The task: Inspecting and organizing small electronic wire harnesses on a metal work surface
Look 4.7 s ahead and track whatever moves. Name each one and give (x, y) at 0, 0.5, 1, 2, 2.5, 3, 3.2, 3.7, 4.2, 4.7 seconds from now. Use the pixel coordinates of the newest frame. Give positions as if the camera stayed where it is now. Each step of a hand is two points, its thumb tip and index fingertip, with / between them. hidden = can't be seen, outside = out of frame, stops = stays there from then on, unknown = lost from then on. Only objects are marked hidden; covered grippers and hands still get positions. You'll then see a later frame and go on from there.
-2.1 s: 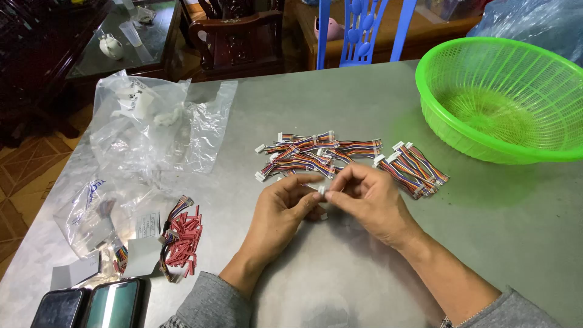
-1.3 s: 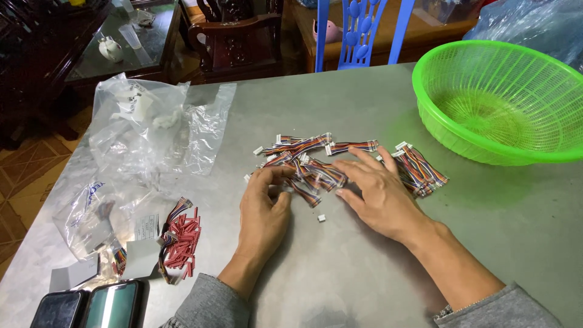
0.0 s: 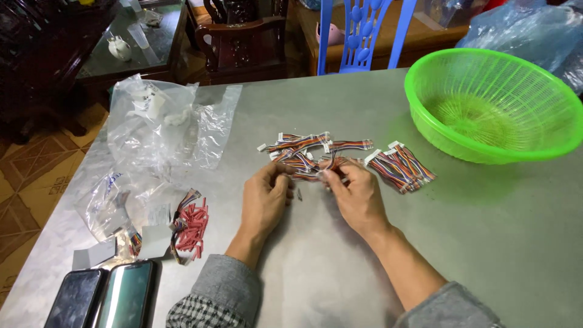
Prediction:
multicolored wire harness with white connector: (332, 164) (319, 167) (315, 174) (334, 169) (325, 172) (326, 176) (326, 177) (321, 173) (328, 175) (327, 173)
left hand: (281, 178)/(294, 173) (312, 186)/(313, 182) (309, 182)/(309, 187) (311, 184)/(312, 176) (303, 177)/(304, 169) (301, 176)/(306, 166) (305, 179)/(310, 170) (301, 179)/(308, 171) (309, 178)/(311, 176) (308, 188)/(312, 169)
right hand: (325, 169)/(324, 172) (311, 178)/(315, 180) (323, 169)/(326, 170) (324, 179)/(324, 174) (314, 181)/(319, 177) (313, 184)/(316, 178) (313, 185)/(315, 180) (315, 183)/(316, 182) (313, 183)/(316, 177) (318, 184)/(317, 178)

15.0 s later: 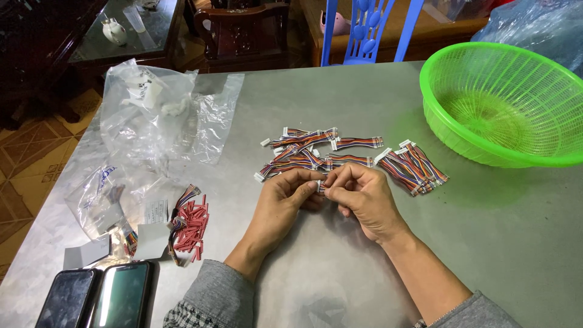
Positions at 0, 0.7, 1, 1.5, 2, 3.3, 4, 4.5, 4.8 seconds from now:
multicolored wire harness with white connector: (325, 187) (354, 175) (387, 165) hidden hidden hidden hidden hidden hidden
multicolored wire harness with white connector: (357, 142) (357, 142) (357, 142) (340, 148) (314, 159) (344, 155) (327, 168) (347, 169) (354, 166)
left hand: (315, 183)/(322, 175) (311, 176)/(313, 162) (287, 182)/(283, 157) (288, 186)/(293, 171) (304, 175)/(311, 158) (262, 164)/(285, 177) (320, 187)/(323, 189) (332, 198)/(330, 194) (327, 203)/(335, 185)
right hand: (323, 192)/(332, 193) (338, 176)/(344, 172) (370, 160)/(379, 164) (350, 154)/(347, 147) (317, 168)/(309, 161) (350, 165)/(345, 151) (319, 176)/(324, 177) (337, 163)/(336, 167) (346, 162)/(348, 163)

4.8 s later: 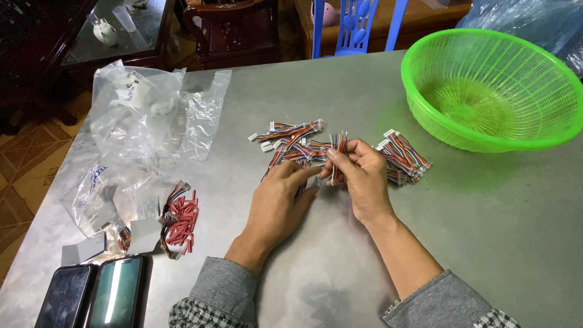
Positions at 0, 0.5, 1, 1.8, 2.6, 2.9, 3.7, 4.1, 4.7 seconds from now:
multicolored wire harness with white connector: (337, 153) (334, 153) (313, 169) (318, 162) (312, 170) (312, 164) (319, 162) stops
left hand: (312, 191)/(319, 173) (322, 197)/(306, 184) (285, 160)/(285, 158) (300, 166)/(305, 154) (296, 168)/(302, 157) (296, 167)/(302, 159) (301, 172)/(305, 160) (301, 175)/(306, 159) (307, 170)/(309, 164)
right hand: (329, 150)/(332, 151) (330, 158)/(332, 156) (302, 172)/(306, 171) (315, 168)/(318, 166) (305, 179)/(309, 175) (309, 169)/(312, 172) (311, 172)/(314, 168) stops

